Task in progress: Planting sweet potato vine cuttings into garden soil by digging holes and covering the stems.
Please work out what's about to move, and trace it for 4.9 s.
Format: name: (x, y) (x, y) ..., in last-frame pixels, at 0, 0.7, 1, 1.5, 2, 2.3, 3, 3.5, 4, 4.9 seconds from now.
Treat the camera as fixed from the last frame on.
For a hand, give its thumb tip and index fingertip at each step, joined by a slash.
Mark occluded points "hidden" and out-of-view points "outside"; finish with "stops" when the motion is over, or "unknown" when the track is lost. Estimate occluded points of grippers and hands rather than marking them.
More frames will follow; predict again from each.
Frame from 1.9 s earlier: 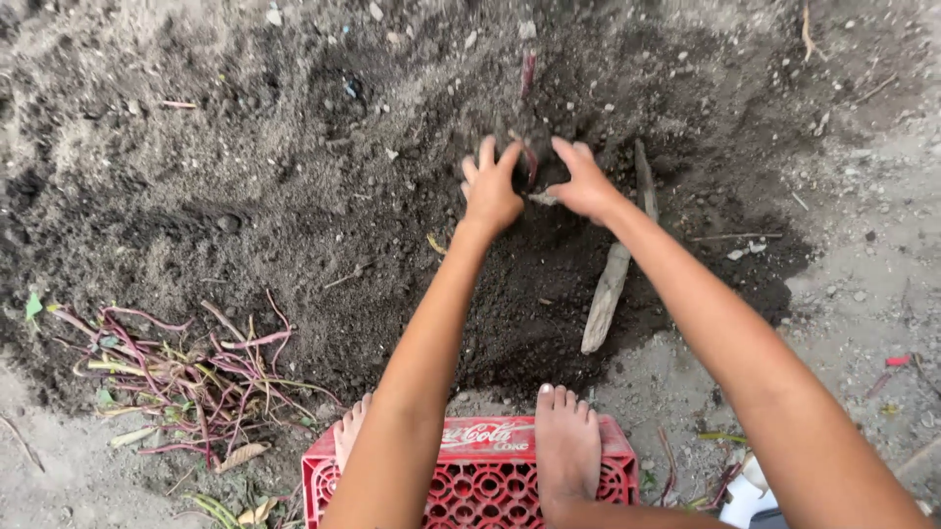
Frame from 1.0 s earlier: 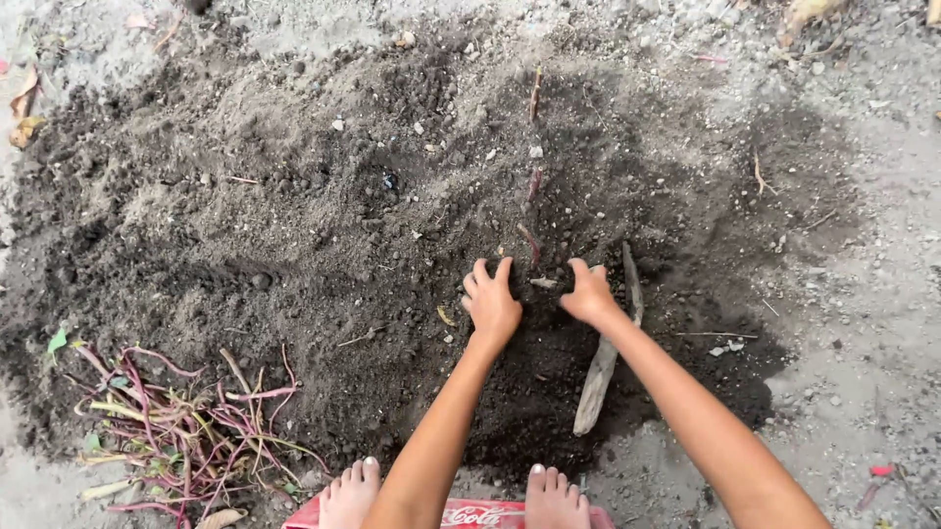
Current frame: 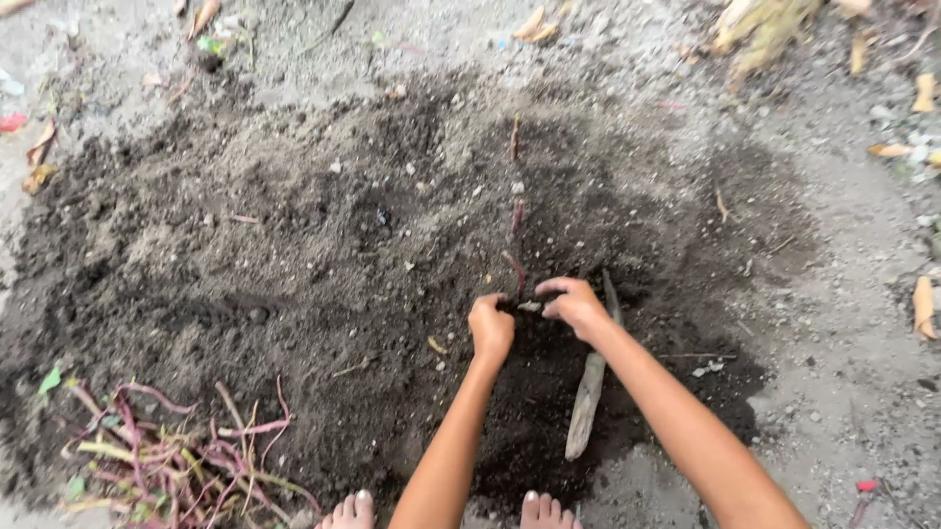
left hand: (495, 311)/(505, 297) (511, 360)/(495, 323) (513, 387)/(511, 358) (505, 307)/(507, 300) (510, 361)/(500, 337) (512, 333)/(507, 321) (514, 401)/(510, 373) (498, 372)/(480, 327) (495, 343)/(500, 339) (478, 234)/(480, 204)
right hand: (545, 309)/(540, 288) (565, 348)/(569, 315) (523, 387)/(533, 356) (556, 314)/(552, 304) (530, 359)/(548, 332) (551, 333)/(544, 312) (519, 399)/(537, 372) (560, 336)/(583, 320) (543, 334)/(538, 332) (589, 215)/(588, 198)

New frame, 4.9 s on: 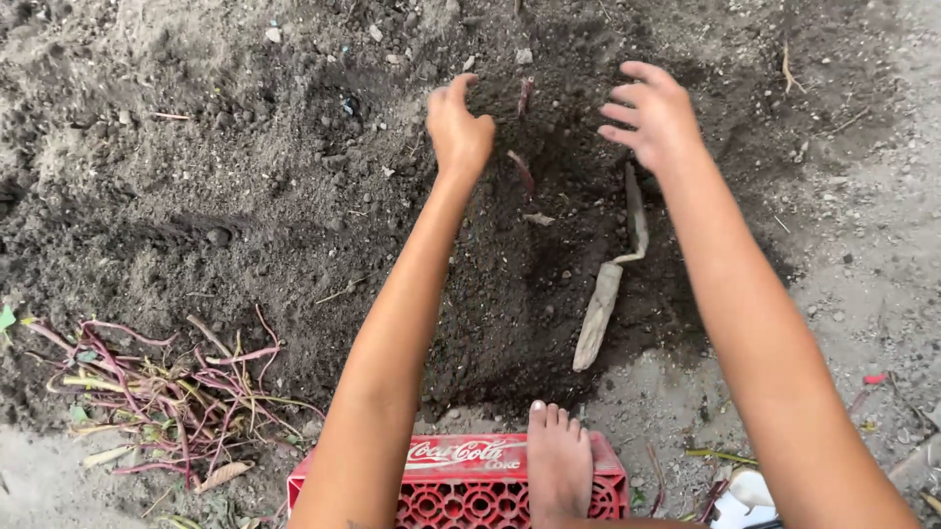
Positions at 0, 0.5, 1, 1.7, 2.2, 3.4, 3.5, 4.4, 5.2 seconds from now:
left hand: (474, 124)/(475, 80) (473, 100)/(452, 47) (466, 171)/(468, 163) (519, 304)/(525, 284) (534, 295)/(538, 288) (533, 306)/(531, 287) (533, 305)/(531, 287) (534, 304)/(537, 296) (524, 297)/(529, 301)
right hand: (623, 92)/(622, 66) (552, 84)/(577, 51) (602, 147)/(606, 150) (540, 311)/(536, 286) (540, 299)/(527, 282) (549, 299)/(534, 289) (548, 299)/(537, 290) (542, 283)/(547, 298) (553, 284)/(544, 277)

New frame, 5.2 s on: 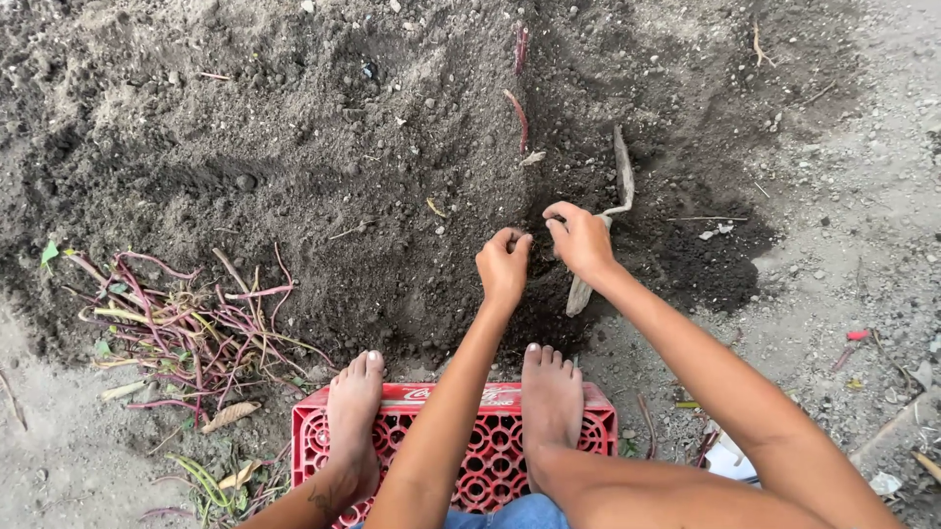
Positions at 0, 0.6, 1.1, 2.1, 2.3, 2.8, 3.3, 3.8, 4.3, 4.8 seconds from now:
small bunch of sweet potato vine cuttings: (238, 279) (238, 279) (238, 279) (267, 279) (265, 288) (292, 267) (292, 241) (443, 207) (504, 204) (544, 222)
left hand: (522, 237)/(526, 243) (500, 252)/(495, 231) (329, 250)/(335, 245) (279, 286)/(267, 286) (284, 281)/(268, 275) (287, 280)/(286, 269) (310, 239)/(309, 234) (444, 215)/(450, 189) (497, 214)/(512, 183) (537, 240)/(543, 231)
right hand: (548, 224)/(540, 220) (527, 259)/(509, 221) (398, 262)/(389, 242) (288, 301)/(292, 291) (265, 292)/(266, 279) (293, 265)/(303, 256) (344, 206)/(353, 205) (486, 211)/(466, 212) (557, 173)/(562, 166) (561, 217)/(554, 141)

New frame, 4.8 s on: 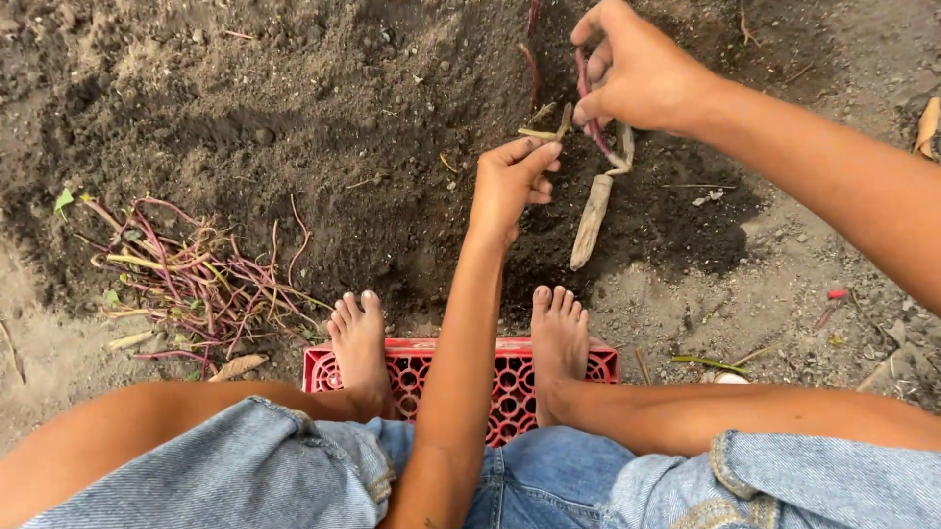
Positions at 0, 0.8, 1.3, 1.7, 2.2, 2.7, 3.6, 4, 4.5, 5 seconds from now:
hand trowel with wooden handle: (603, 181) (603, 181) (609, 181) (651, 185) (598, 162) (618, 76) (635, 26) (686, 25) (661, 85) (642, 142)
small bunch of sweet potato vine cuttings: (565, 126) (544, 103) (548, 138) (558, 139) (552, 139) (530, 142) (491, 132) (519, 122) (530, 95) (529, 111)
left hand: (557, 148)/(561, 144) (553, 134)/(561, 122) (557, 162)/(550, 154) (556, 163)/(552, 153) (542, 157)/(542, 145) (524, 163)/(520, 152) (491, 163)/(487, 146) (518, 151)/(516, 138) (527, 120)/(523, 110) (524, 134)/(518, 125)
right hand: (581, 118)/(577, 45) (552, 107)/(542, 92) (585, 204)/(615, 195) (651, 205)/(667, 197) (598, 170)/(608, 161) (612, 101)/(629, 78) (618, 51)/(646, 25) (667, 61)/(699, 25) (642, 134)/(670, 88) (613, 185)/(647, 151)

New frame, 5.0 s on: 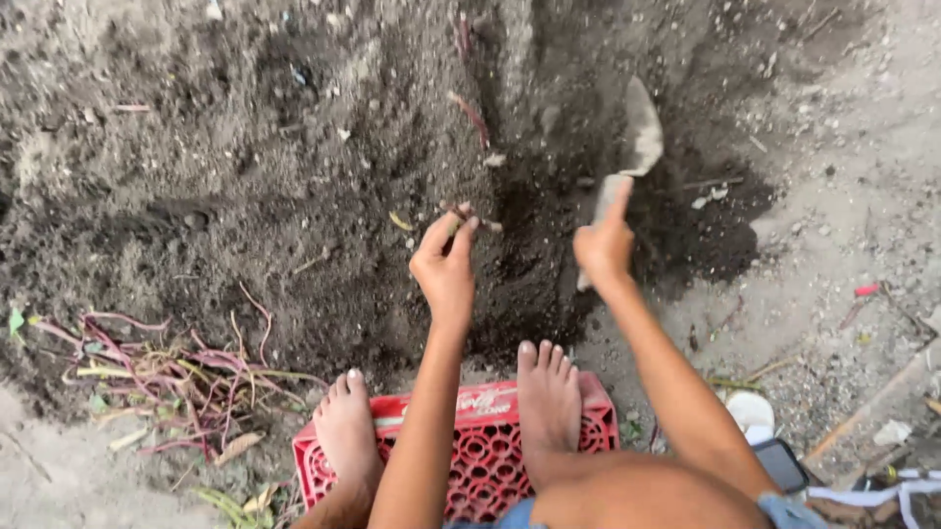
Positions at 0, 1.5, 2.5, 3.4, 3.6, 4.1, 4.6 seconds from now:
hand trowel with wooden handle: (617, 182) (603, 258) stops
small bunch of sweet potato vine cuttings: (465, 217) (490, 235) (499, 242) (498, 236) (501, 241) (511, 235) (518, 238)
left hand: (471, 219)/(463, 206) (497, 238)/(493, 222) (513, 253)/(512, 242) (522, 247)/(517, 242) (523, 251)/(519, 242) stops
right hand: (590, 231)/(627, 184) (548, 262)/(546, 236) (519, 261)/(507, 247) (523, 256)/(508, 230) (522, 255)/(508, 233) (520, 253)/(509, 246) (523, 254)/(522, 267)

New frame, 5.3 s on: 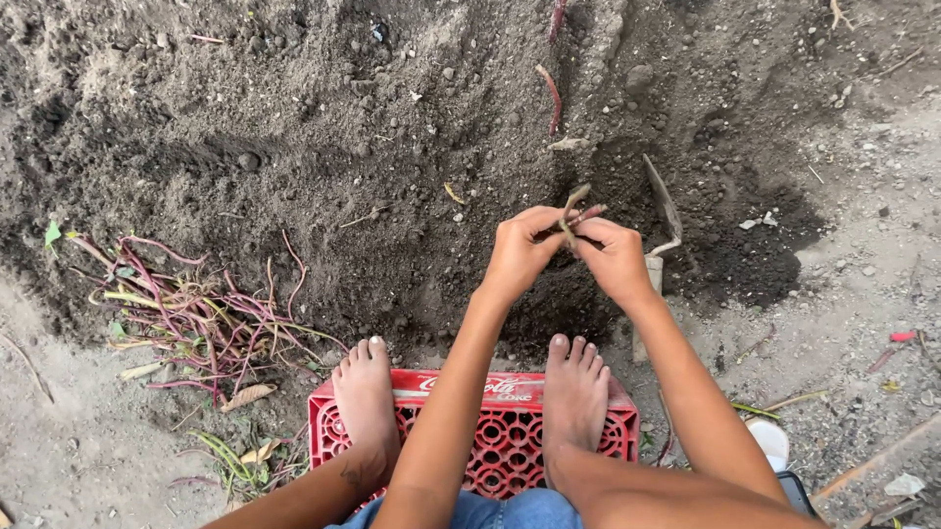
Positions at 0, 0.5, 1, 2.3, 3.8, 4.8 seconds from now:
small bunch of sweet potato vine cuttings: (572, 216) (567, 225) (516, 203) (532, 209) (531, 207) (543, 216)
left hand: (573, 233)/(576, 217) (573, 234)/(576, 218) (524, 205)/(527, 198) (540, 214)/(541, 206) (540, 214)/(540, 204) (547, 224)/(550, 213)
right hand: (567, 236)/(564, 231) (574, 242)/(561, 240) (525, 256)/(542, 211) (530, 249)/(544, 240) (530, 256)/(544, 227) (533, 254)/(546, 243)

